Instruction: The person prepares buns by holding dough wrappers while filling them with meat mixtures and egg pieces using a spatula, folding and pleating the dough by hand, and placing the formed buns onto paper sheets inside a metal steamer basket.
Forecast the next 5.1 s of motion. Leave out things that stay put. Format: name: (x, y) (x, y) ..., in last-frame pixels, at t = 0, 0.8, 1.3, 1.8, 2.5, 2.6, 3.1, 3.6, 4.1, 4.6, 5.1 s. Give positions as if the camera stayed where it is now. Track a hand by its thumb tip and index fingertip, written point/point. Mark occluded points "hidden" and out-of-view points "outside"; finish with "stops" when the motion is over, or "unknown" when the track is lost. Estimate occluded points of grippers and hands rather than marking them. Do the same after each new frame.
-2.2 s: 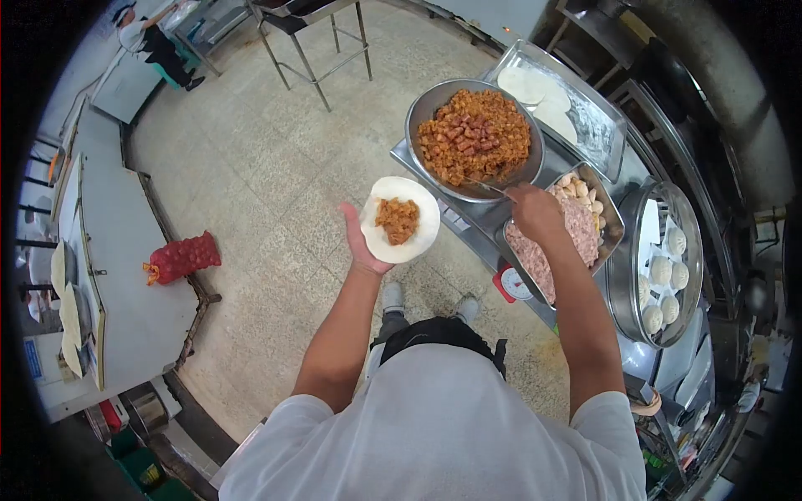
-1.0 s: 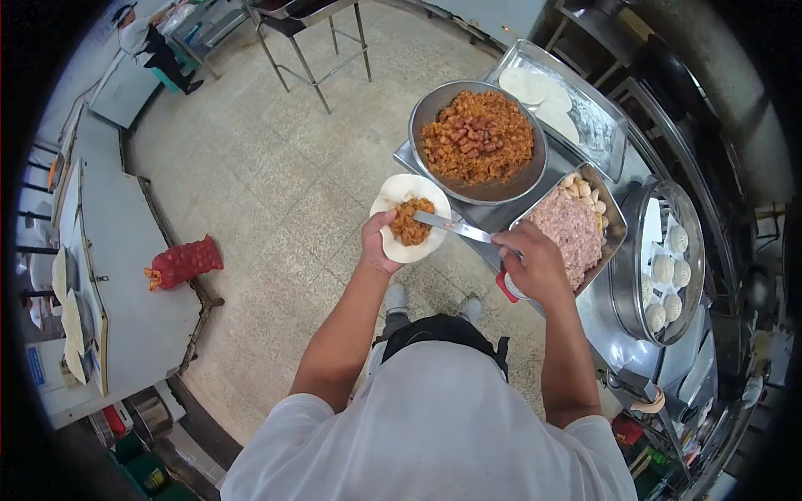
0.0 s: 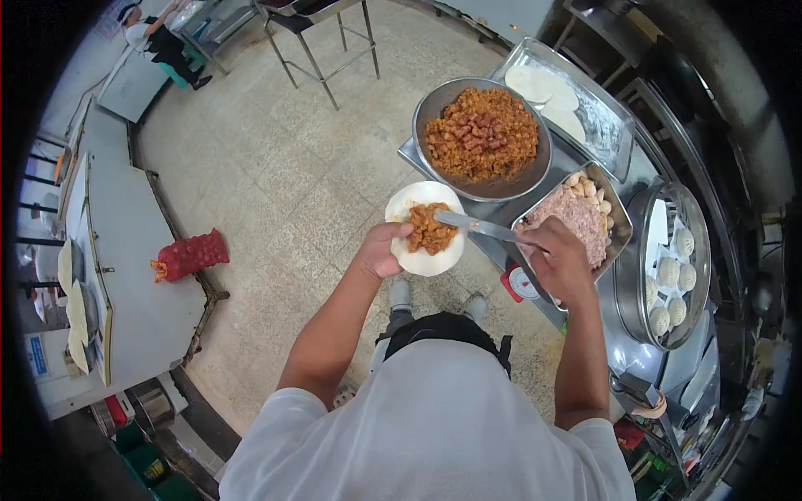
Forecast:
round white dough wrapper (bun): (425, 228) (410, 220) (424, 188) (428, 169) (401, 194) (404, 192) (413, 189) (401, 204) (399, 224) (398, 206) (388, 213)
flat metal spatula: (482, 227) (505, 172) (507, 166) (510, 173) (473, 167) (470, 168) (464, 190) (440, 203) (436, 245) (439, 217) (468, 175)
left hand: (405, 224)/(431, 210) (369, 211)/(403, 193) (391, 177)/(420, 164) (406, 157)/(425, 145) (377, 185)/(400, 171) (386, 180)/(403, 169) (399, 178)/(412, 167) (378, 197)/(399, 180) (367, 211)/(404, 196) (377, 199)/(401, 183) (332, 206)/(378, 182)
right hand: (530, 252)/(521, 237) (525, 191)/(524, 182) (530, 191)/(531, 185) (542, 204)/(540, 195) (506, 187)/(498, 175) (504, 190)/(497, 178) (498, 216)/(490, 203) (491, 231)/(479, 219) (503, 243)/(489, 231) (497, 232)/(483, 220) (499, 201)/(493, 190)

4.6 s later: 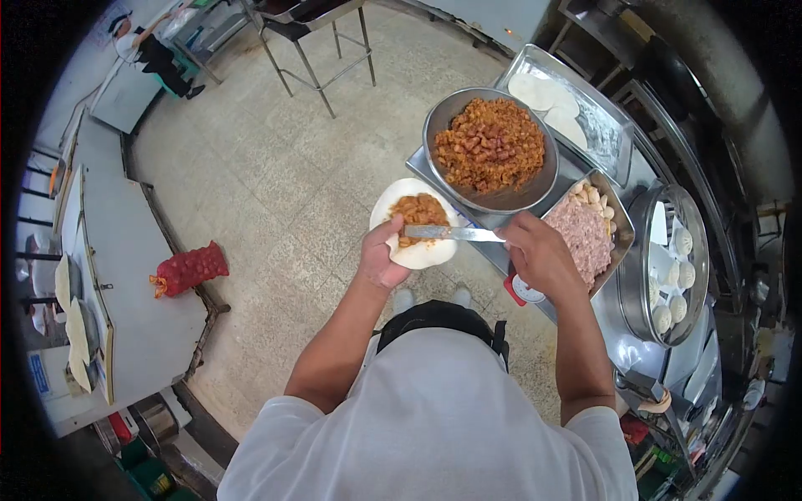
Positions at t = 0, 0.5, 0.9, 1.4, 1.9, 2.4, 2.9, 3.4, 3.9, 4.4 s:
round white dough wrapper (bun): (416, 223) (405, 229) (414, 201) (406, 200) (438, 195) (494, 229) (497, 235) (498, 231) (558, 254) (550, 234)
flat metal spatula: (459, 233) (480, 188) (469, 201) (435, 213) (475, 216) (602, 247) (579, 268) (562, 289) (579, 282) (592, 281)
left hand: (396, 217)/(418, 199) (349, 223)/(394, 198) (387, 189)/(413, 181) (380, 188)/(408, 177) (410, 179)/(439, 168) (466, 211)/(492, 202) (473, 216)/(499, 210) (481, 211)/(503, 206) (546, 220)/(567, 231) (533, 216)/(552, 210)
right hand: (515, 246)/(503, 235) (512, 213)/(505, 202) (498, 231)/(490, 213) (476, 253)/(468, 236) (522, 261)/(515, 242) (616, 270)/(613, 261) (591, 282)/(585, 270) (574, 304)/(572, 293) (589, 313)/(595, 299) (606, 328)/(612, 311)

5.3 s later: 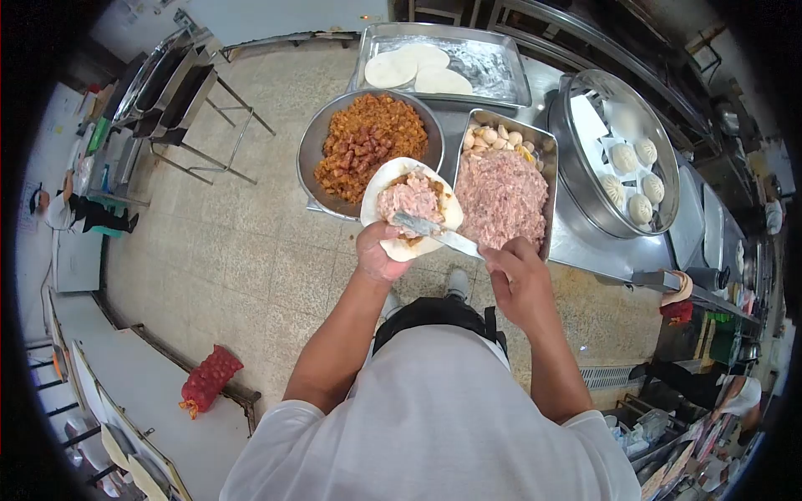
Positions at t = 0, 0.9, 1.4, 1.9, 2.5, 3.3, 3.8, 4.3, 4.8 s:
round white dough wrapper (bun): (410, 208) (338, 208) (339, 189) (352, 214) (348, 209) (395, 199) (431, 192) (391, 190) (394, 201)
flat metal spatula: (442, 235) (402, 204) (420, 163) (386, 203) (436, 198) (500, 202) (473, 214) (519, 169) (526, 143)
left hand: (391, 228)/(403, 181) (303, 226)/(328, 181) (312, 197)/(343, 160) (322, 205)/(358, 185) (312, 205)/(347, 180) (367, 196)/(394, 171) (415, 195)/(434, 166) (345, 192)/(380, 162) (353, 199)/(385, 173)
right hand: (502, 267)/(491, 250) (459, 226)/(444, 211) (459, 194)/(447, 180) (446, 225)/(432, 210) (483, 231)/(471, 216) (519, 237)/(518, 227) (514, 249)/(509, 233) (552, 191)/(548, 187) (558, 154)/(557, 155)

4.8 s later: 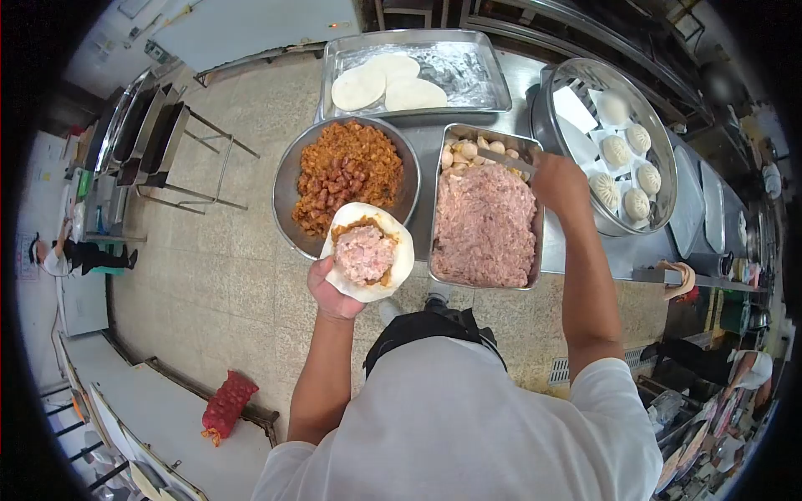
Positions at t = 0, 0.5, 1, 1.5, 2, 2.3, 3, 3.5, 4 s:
round white dough wrapper (bun): (368, 252) (376, 245) (381, 236) (386, 228) (415, 207) (416, 223) (376, 259) (398, 305) (427, 302)
flat metal spatula: (506, 160) (503, 161) (501, 162) (510, 169) (477, 228) (472, 254) (501, 257) (503, 273) (506, 290)
pale egg piece: hidden hidden hidden hidden (428, 200) (416, 214) (380, 251) (406, 307) (426, 296)
right hand: (542, 170)/(541, 169) (535, 169)/(533, 170) (529, 170)/(528, 170) (540, 190)/(539, 183) (523, 251)/(523, 246) (528, 279)/(528, 270) (537, 296)/(532, 281) (455, 284)/(414, 270) (466, 281)/(430, 268)

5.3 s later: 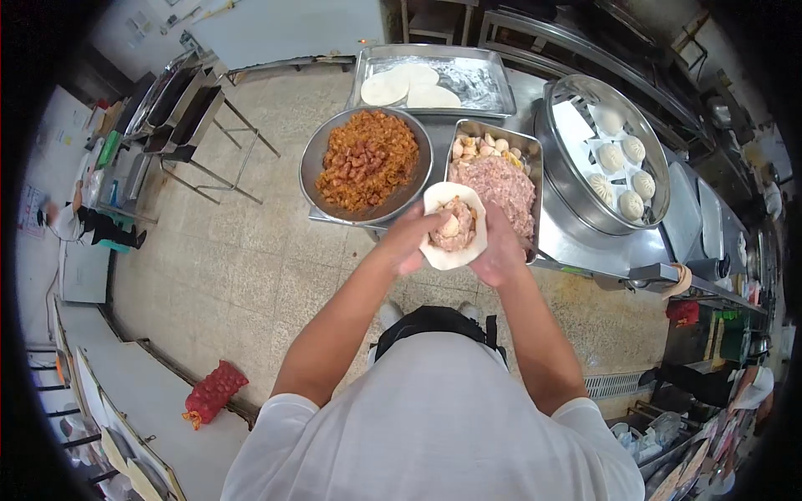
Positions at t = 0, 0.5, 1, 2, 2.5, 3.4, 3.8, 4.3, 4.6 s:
round white dough wrapper (bun): (452, 225) (424, 225) (386, 237) (404, 257) (409, 263) (415, 269) (415, 269) stops
pale egg piece: (449, 225) (420, 222) (385, 237) (403, 260) (409, 265) (419, 264) (423, 264) (428, 262) (430, 264)
left hand: (447, 212)/(452, 200) (374, 186)/(414, 196) (316, 218)/(381, 188) (342, 218)/(408, 208) (346, 221)/(417, 214) (342, 219)/(425, 222) (349, 211)/(435, 228) (360, 212)/(435, 230) (366, 219)/(435, 230)
right hand: (486, 201)/(457, 194) (471, 201)/(437, 200) (429, 236)/(426, 234) (445, 247)/(451, 245) (449, 248)/(451, 242) (457, 256)/(462, 254) (456, 253)/(462, 251) stops

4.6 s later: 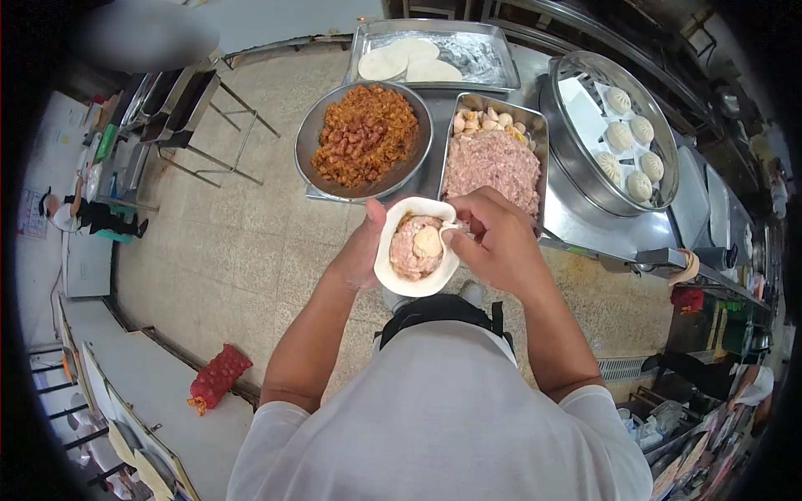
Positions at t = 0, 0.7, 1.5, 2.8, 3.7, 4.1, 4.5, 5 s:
left hand: (358, 195)/(433, 205) (369, 209)/(430, 209) (417, 247)/(430, 214) (352, 214)/(426, 209) (346, 219)/(427, 210) (347, 219)/(429, 211) (351, 210)/(436, 212) (353, 205)/(434, 216)
right hand: (456, 227)/(464, 222) (455, 231)/(459, 222) (453, 242)/(455, 234) (442, 232)/(449, 223) (448, 241)/(448, 230) (451, 235)/(450, 224) (454, 236)/(453, 226) (452, 241)/(459, 241)

